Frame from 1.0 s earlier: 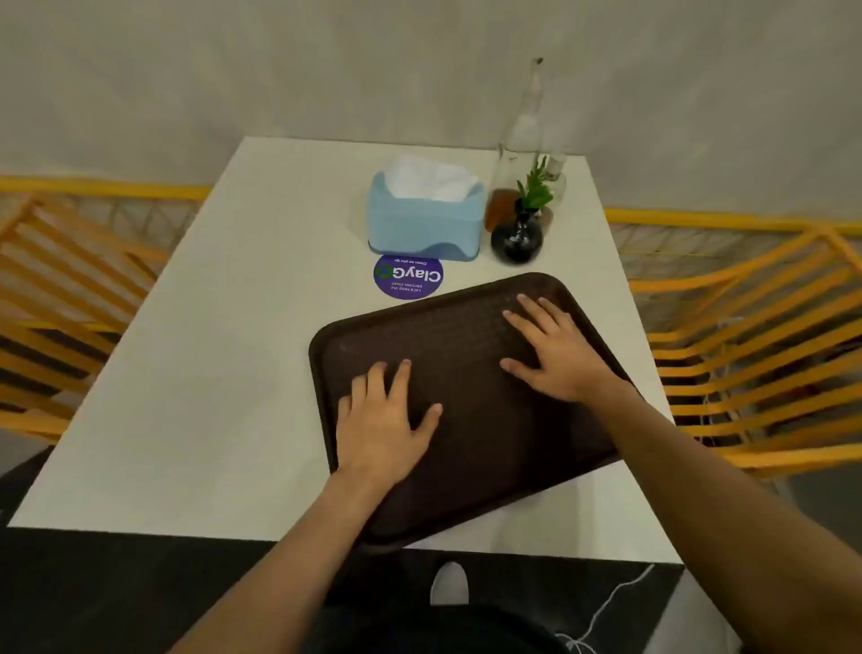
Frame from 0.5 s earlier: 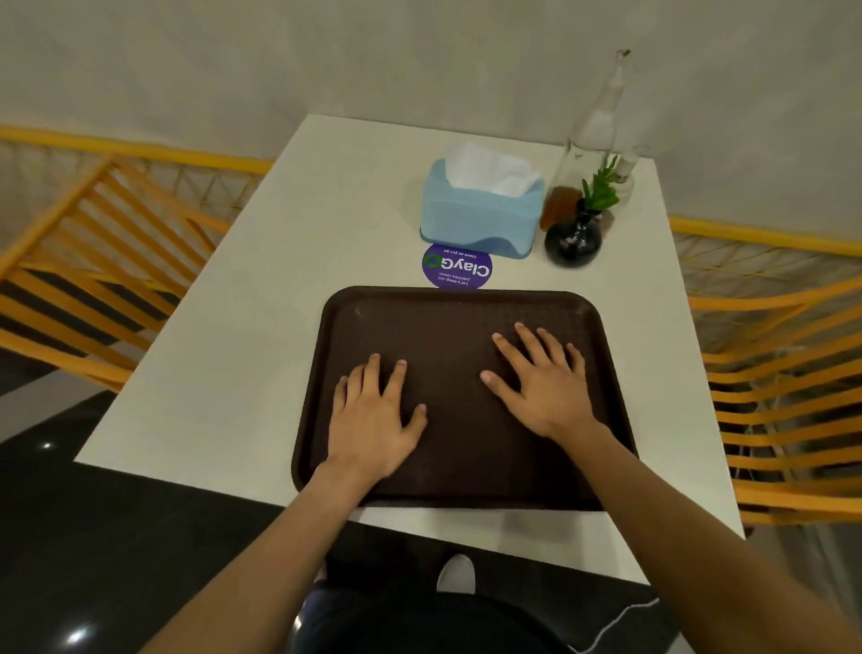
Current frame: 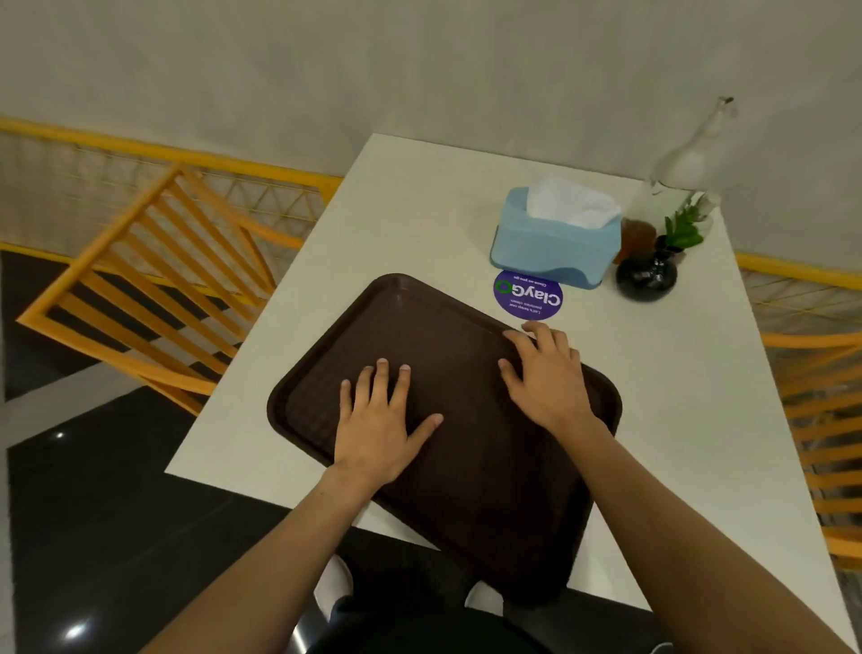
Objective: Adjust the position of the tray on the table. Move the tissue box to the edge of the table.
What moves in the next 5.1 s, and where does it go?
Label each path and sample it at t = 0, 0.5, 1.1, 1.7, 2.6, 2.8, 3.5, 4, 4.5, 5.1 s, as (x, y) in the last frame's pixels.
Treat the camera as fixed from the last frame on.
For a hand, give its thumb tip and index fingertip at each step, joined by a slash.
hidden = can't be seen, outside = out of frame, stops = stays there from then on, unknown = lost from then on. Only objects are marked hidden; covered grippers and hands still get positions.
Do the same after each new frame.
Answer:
dark brown plastic tray: (451, 425) (413, 412) (365, 383) (375, 356) (372, 346) (378, 341) (377, 340) (374, 321) stops
left hand: (438, 411)/(404, 362) (321, 401)/(318, 360) (262, 343)/(251, 315) (285, 307)/(283, 287) (280, 307)/(282, 274) (286, 302)/(286, 271) (288, 300)/(288, 269) (325, 270)/(319, 241) (513, 239)/(481, 199) (541, 227)/(518, 205)
right hand: (503, 362)/(510, 336) (484, 334)/(497, 338) (442, 351)/(469, 333) (458, 344)/(478, 325) (422, 342)/(468, 318) (428, 334)/(472, 310) (426, 332)/(471, 309) (486, 312)/(524, 294) (592, 246)/(623, 223) (588, 249)/(611, 230)

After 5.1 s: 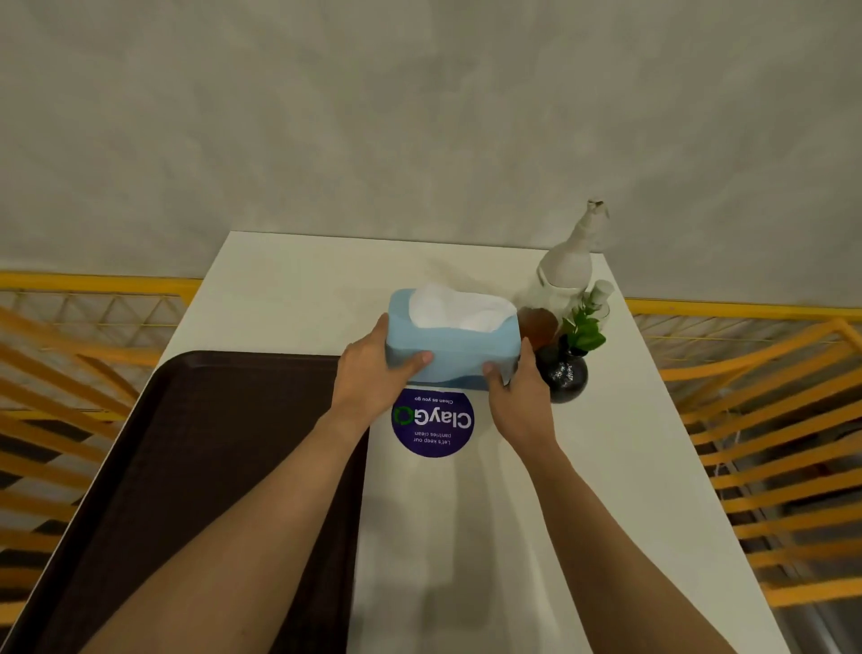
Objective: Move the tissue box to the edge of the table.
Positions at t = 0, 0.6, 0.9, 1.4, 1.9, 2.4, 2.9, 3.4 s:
light blue tissue box: (454, 337) (405, 303) (347, 291) (249, 286) (242, 283) (254, 251) (267, 232) (269, 232)
left hand: (430, 350)/(402, 321) (378, 310)/(356, 286) (315, 297)/(297, 274) (204, 293)/(194, 267) (191, 292)/(182, 260) (209, 261)/(193, 230) (223, 246)/(205, 213) (224, 246)/(220, 242)
right hand: (489, 362)/(509, 335) (440, 321)/(462, 299) (381, 308)/(398, 290) (279, 303)/(304, 284) (256, 303)/(294, 280) (274, 268)/(300, 248) (287, 250)/(314, 229) (289, 249)/(316, 231)

